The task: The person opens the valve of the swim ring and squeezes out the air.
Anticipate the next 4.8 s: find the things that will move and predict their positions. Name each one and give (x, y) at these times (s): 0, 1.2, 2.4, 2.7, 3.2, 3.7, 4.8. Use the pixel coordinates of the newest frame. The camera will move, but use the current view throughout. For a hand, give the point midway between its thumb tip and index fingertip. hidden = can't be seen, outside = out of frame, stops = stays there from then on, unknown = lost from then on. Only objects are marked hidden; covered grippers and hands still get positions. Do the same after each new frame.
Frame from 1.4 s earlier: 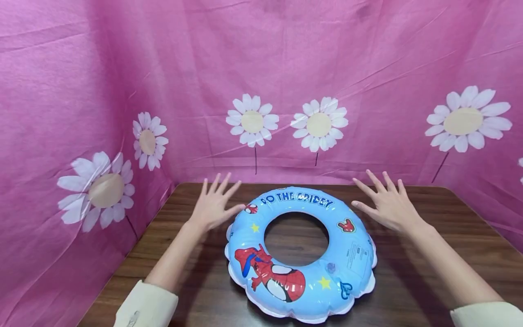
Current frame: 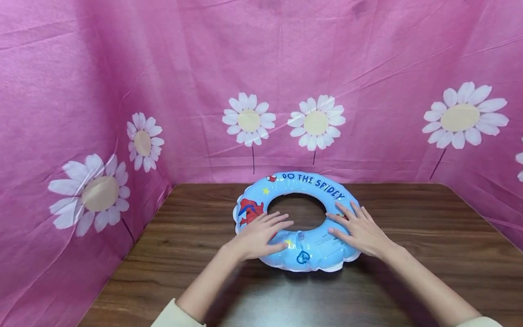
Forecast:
left hand: (295, 237) (294, 249) (291, 256) (291, 258) unknown
right hand: (335, 225) (306, 236) (315, 245) (316, 249) (316, 249) (321, 245) (333, 200)

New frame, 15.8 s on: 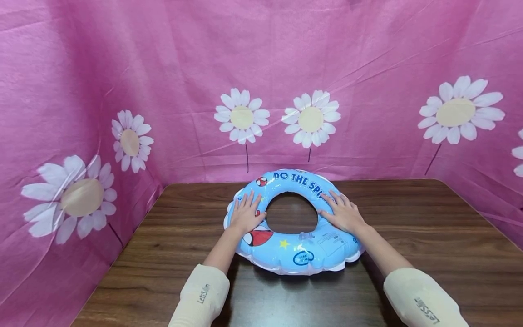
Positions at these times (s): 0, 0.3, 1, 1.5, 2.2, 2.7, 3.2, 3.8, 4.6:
blue Spider-Man inflatable swim ring: (294, 221) (294, 221) (300, 223) (296, 235) (297, 241) stops

